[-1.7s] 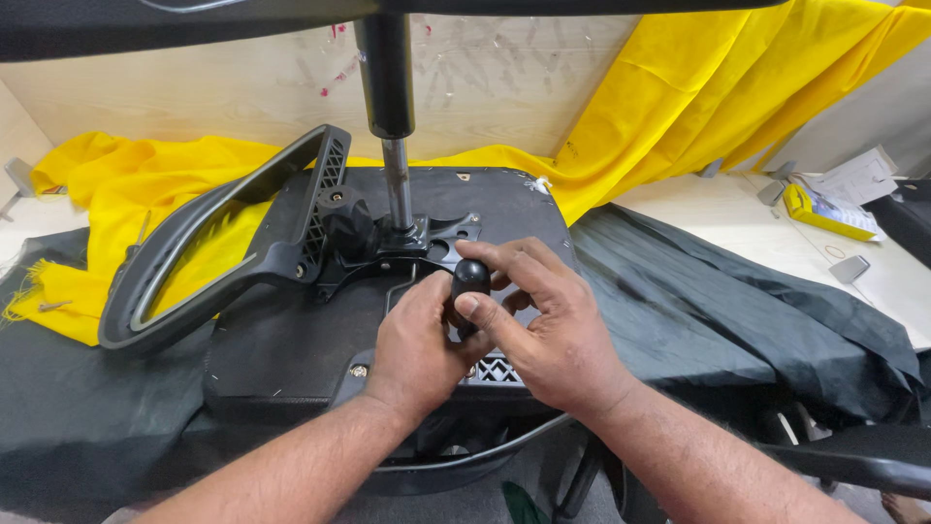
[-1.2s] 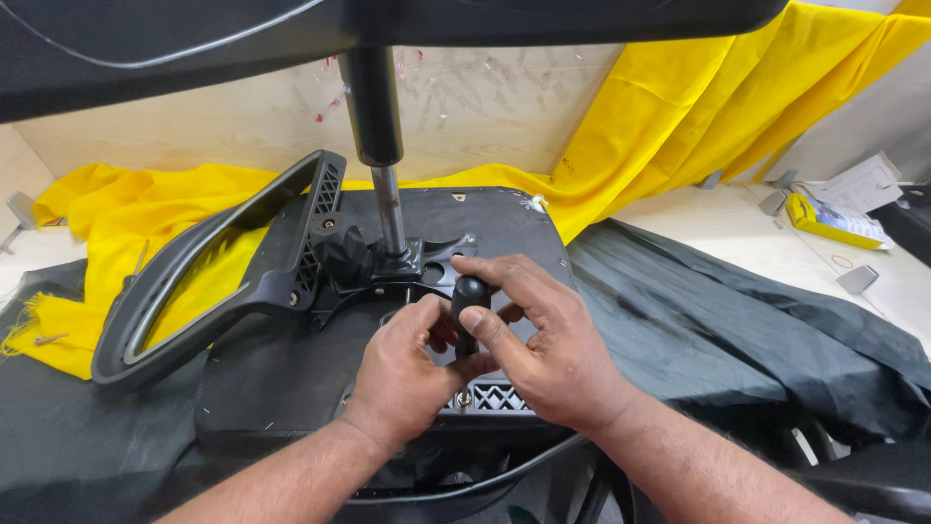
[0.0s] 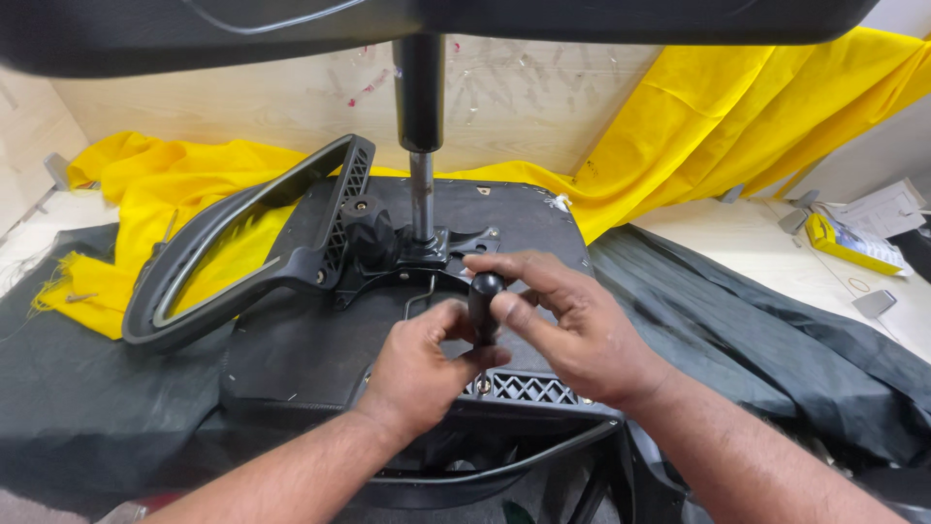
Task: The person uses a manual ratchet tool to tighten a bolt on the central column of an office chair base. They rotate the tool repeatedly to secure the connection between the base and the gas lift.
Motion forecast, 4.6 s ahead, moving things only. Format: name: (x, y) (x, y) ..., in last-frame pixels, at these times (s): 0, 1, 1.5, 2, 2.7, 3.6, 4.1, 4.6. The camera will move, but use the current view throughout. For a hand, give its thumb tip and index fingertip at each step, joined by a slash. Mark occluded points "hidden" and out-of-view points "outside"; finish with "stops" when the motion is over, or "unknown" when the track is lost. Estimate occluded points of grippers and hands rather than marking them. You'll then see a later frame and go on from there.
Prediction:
black-handled screwdriver: (483, 320) (508, 328) (502, 329) (507, 322) (493, 315) (475, 346) (486, 351) (489, 342)
left hand: (505, 359)/(485, 336) (510, 359)/(509, 331) (514, 361)/(510, 331) (519, 359)/(506, 330) (509, 347)/(486, 316) (502, 365)/(461, 361) (508, 363)/(470, 358) (507, 365)/(482, 342)
right hand: (495, 307)/(472, 264) (503, 320)/(498, 280) (500, 334)/(497, 268) (510, 317)/(510, 266) (479, 319)/(478, 263) (473, 364)/(460, 316) (482, 373)/(463, 319) (484, 357)/(474, 308)

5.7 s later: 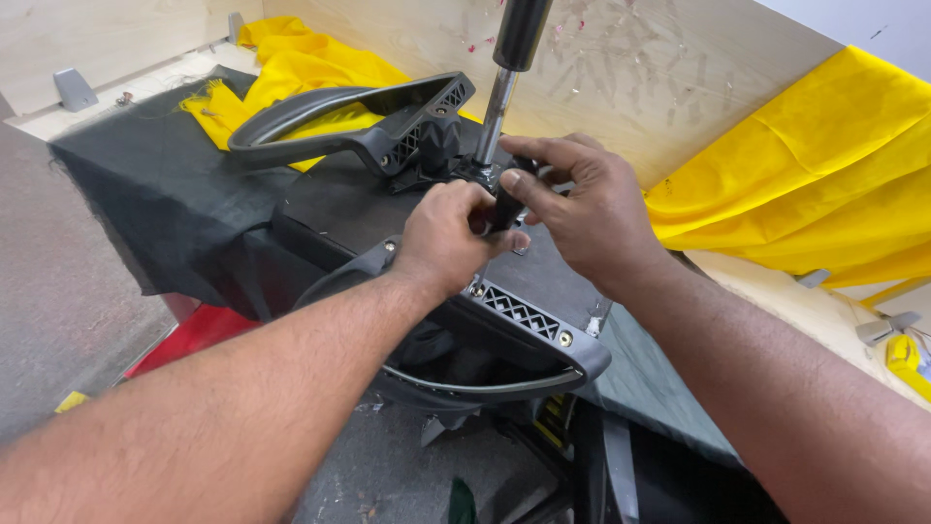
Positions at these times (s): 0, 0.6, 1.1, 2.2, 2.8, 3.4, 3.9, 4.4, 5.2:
black-handled screwdriver: (505, 207) (524, 211) (518, 211) (447, 168) (432, 202) (424, 192) (417, 187) (414, 188) (418, 198)
left hand: (523, 244)/(487, 222) (522, 251)/(502, 219) (531, 250)/(502, 219) (392, 258)/(392, 246) (393, 254)/(393, 251) (393, 255)/(387, 256) (394, 257)/(390, 254) (393, 250)/(388, 249) (399, 258)/(389, 254)
right hand: (511, 182)/(504, 144) (521, 193)/(523, 153) (521, 189)/(517, 149) (463, 142)/(471, 127) (423, 156)/(438, 143) (398, 148)/(426, 128) (387, 125)/(435, 118) (386, 133)/(442, 135) (389, 151)/(419, 159)

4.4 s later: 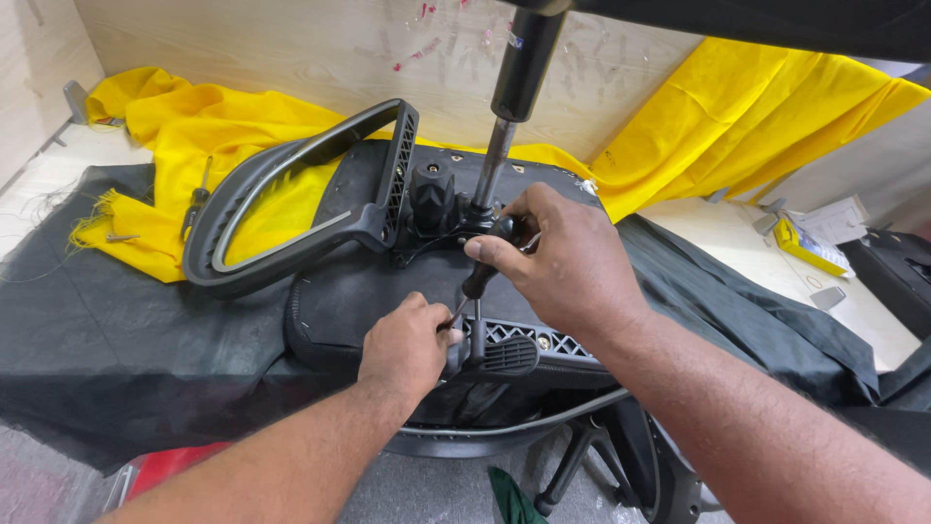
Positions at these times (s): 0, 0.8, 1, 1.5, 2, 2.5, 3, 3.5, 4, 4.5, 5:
left hand: (459, 333)/(447, 331) (466, 338)/(448, 334) (467, 335)/(457, 324) (462, 324)/(456, 325) (442, 355)/(368, 339) (427, 343)/(319, 391) (440, 350)/(343, 385) (456, 324)/(453, 319) (465, 334)/(455, 323) (470, 332)/(459, 319) (455, 336)/(443, 326)
right hand: (470, 250)/(515, 228) (463, 259)/(482, 250) (483, 283)/(467, 253) (450, 250)/(503, 257) (482, 272)/(478, 240) (466, 260)/(510, 288) (496, 310)/(478, 290) (456, 223)/(500, 272) (475, 263)/(504, 277) (464, 283)/(474, 269) (451, 234)/(484, 283)

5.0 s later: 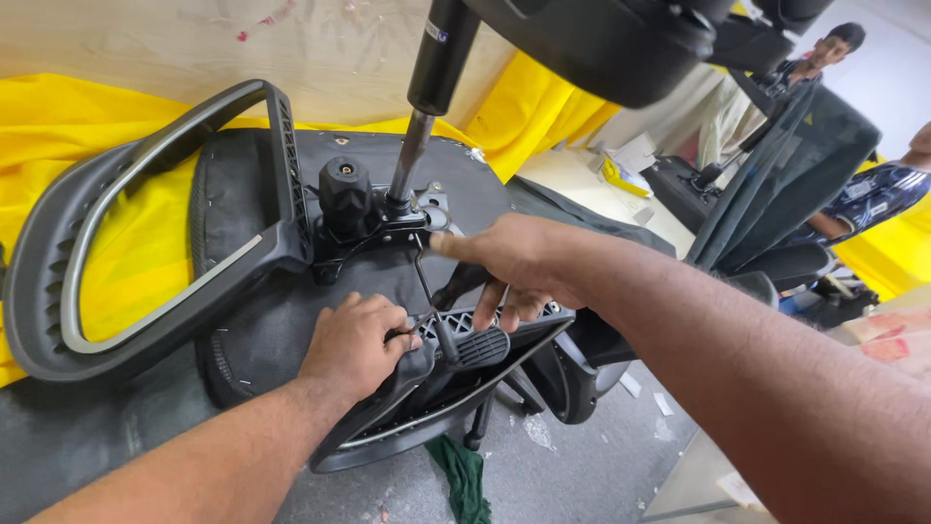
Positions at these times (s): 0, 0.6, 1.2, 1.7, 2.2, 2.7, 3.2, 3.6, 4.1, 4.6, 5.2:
black-handled screwdriver: (452, 290) (462, 300) (452, 307) (455, 302) (444, 288) (444, 272) (443, 295) (445, 289) (442, 292) (432, 300) (430, 304)
left hand: (419, 343)/(404, 334) (429, 347)/(425, 329) (424, 337)/(416, 335) (430, 339)/(414, 330) (420, 332)/(406, 328) (418, 333)/(419, 325) (417, 345)/(413, 336) (417, 333)/(412, 327) (414, 338)/(405, 332) stops
right hand: (434, 249)/(463, 293) (488, 311)/(449, 300) (458, 309)/(465, 300) (451, 300)/(497, 306) (437, 272)/(476, 287) (415, 292)/(436, 256) (463, 304)/(455, 267) (446, 268)/(467, 272) (442, 276)/(471, 261) (472, 310)/(450, 296) (434, 299)/(447, 274)

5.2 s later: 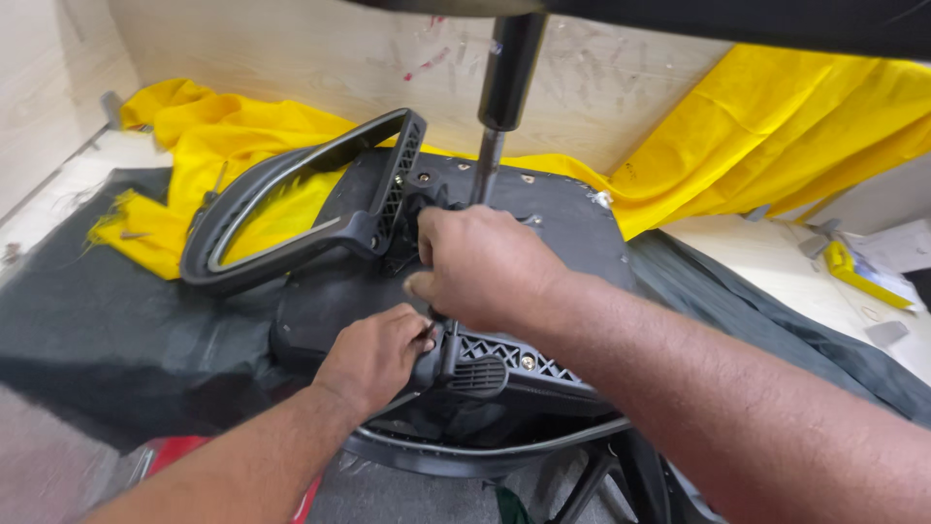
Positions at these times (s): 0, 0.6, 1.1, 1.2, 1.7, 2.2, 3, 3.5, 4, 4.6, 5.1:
black-handled screwdriver: (436, 303) (455, 294) (447, 293) (446, 294) (449, 287) (432, 281) (438, 284) (440, 286) (451, 293) (454, 281) (445, 274)
left hand: (428, 340)/(426, 335) (438, 341)/(426, 339) (438, 352)/(427, 340) (437, 350)/(432, 338) (437, 348)/(424, 343) (434, 348)/(420, 349) (435, 349)/(422, 346) (439, 348)/(429, 340) (436, 349)/(428, 342) (442, 363)/(421, 334) (444, 364)/(418, 331)
right hand: (411, 290)/(438, 270) (415, 253)/(487, 283) (435, 299)/(445, 280) (439, 308)/(437, 280) (413, 304)/(458, 280) (402, 297)/(450, 271) (400, 257)/(460, 261) (409, 257)/(450, 252) (461, 309)/(452, 289) (464, 289)/(449, 266) (434, 247)/(432, 201)

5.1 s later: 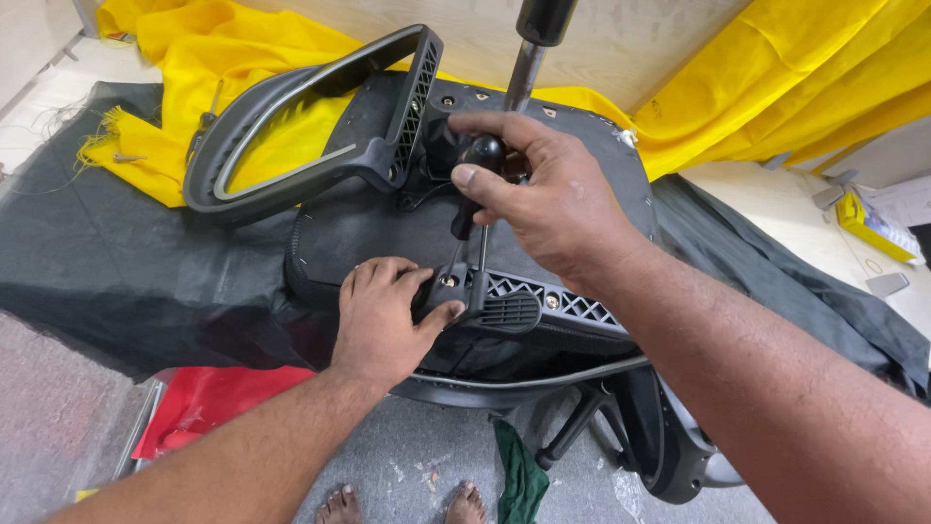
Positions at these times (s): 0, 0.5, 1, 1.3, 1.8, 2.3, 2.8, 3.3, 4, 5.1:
black-handled screwdriver: (467, 207) (459, 209) (452, 206) (470, 226) (460, 212) (478, 226) (458, 207) (466, 202) (465, 214) (458, 217)
left hand: (457, 305)/(428, 272) (453, 265)/(452, 253) (451, 269)/(446, 257) (459, 270)/(451, 250) (457, 267)/(453, 248) (463, 272)/(462, 259) (457, 263)/(446, 249) (455, 262)/(457, 244) (450, 264)/(450, 258) (445, 269)/(435, 260)
right hand: (458, 176)/(453, 127) (465, 173)/(459, 115) (449, 185)/(446, 132) (455, 185)/(488, 88) (446, 169)/(476, 127) (449, 170)/(483, 177) (463, 154)/(465, 136) (470, 162)/(474, 129) (449, 196)/(480, 131) (431, 160)/(490, 155)

